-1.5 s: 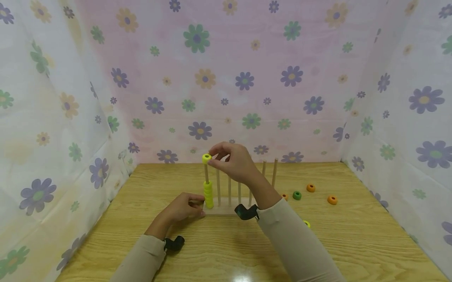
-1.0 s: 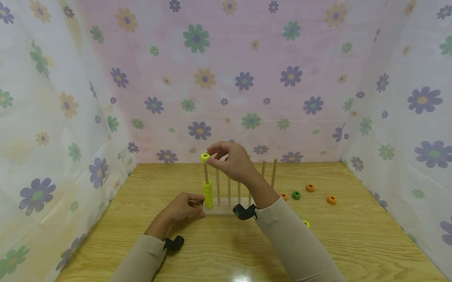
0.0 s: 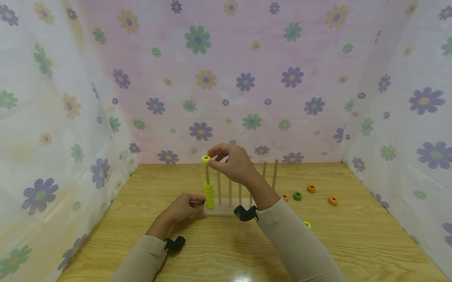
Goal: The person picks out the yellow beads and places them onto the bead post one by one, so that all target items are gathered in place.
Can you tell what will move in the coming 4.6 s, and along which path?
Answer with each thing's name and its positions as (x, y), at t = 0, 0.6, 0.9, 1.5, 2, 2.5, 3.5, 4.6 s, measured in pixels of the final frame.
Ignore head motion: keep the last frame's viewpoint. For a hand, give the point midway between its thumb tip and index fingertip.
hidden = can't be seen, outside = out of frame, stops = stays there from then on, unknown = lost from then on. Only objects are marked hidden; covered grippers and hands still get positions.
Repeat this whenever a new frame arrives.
yellow bead: (206, 160) (205, 158) (206, 157) (205, 160) (208, 180) stops
right hand: (210, 159) (211, 158) (211, 156) (211, 159) (212, 159) (219, 157) (251, 173) (288, 200)

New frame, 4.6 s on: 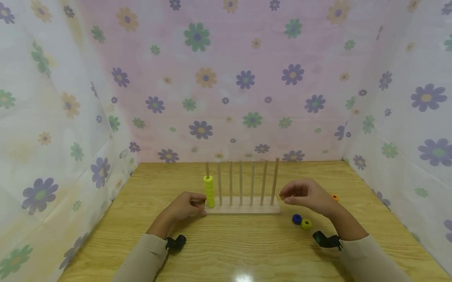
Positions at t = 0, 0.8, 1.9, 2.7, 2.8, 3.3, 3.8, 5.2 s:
yellow bead: (307, 224) (307, 224) (305, 224) (304, 224) (303, 223) (303, 222) (299, 217) (285, 194)
blue bead: (297, 219) (297, 219) (294, 220) (289, 222) (285, 219) stops
right hand: (289, 199) (309, 215) (309, 224) (306, 227) (305, 226) (304, 221) (304, 219) (289, 195)

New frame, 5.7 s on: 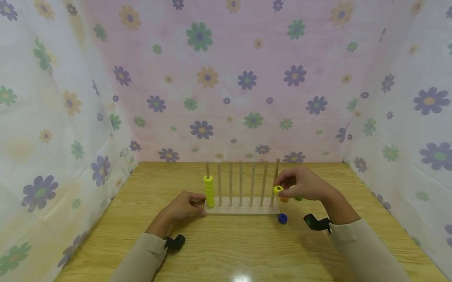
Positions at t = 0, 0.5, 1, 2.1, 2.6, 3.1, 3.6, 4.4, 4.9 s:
yellow bead: (278, 190) (277, 188) (273, 184) (261, 177) (255, 171) (244, 169) (235, 166) (218, 159) (212, 160)
right hand: (281, 192) (280, 189) (275, 187) (264, 179) (256, 174) (248, 171) (237, 168) (222, 160) (215, 162)

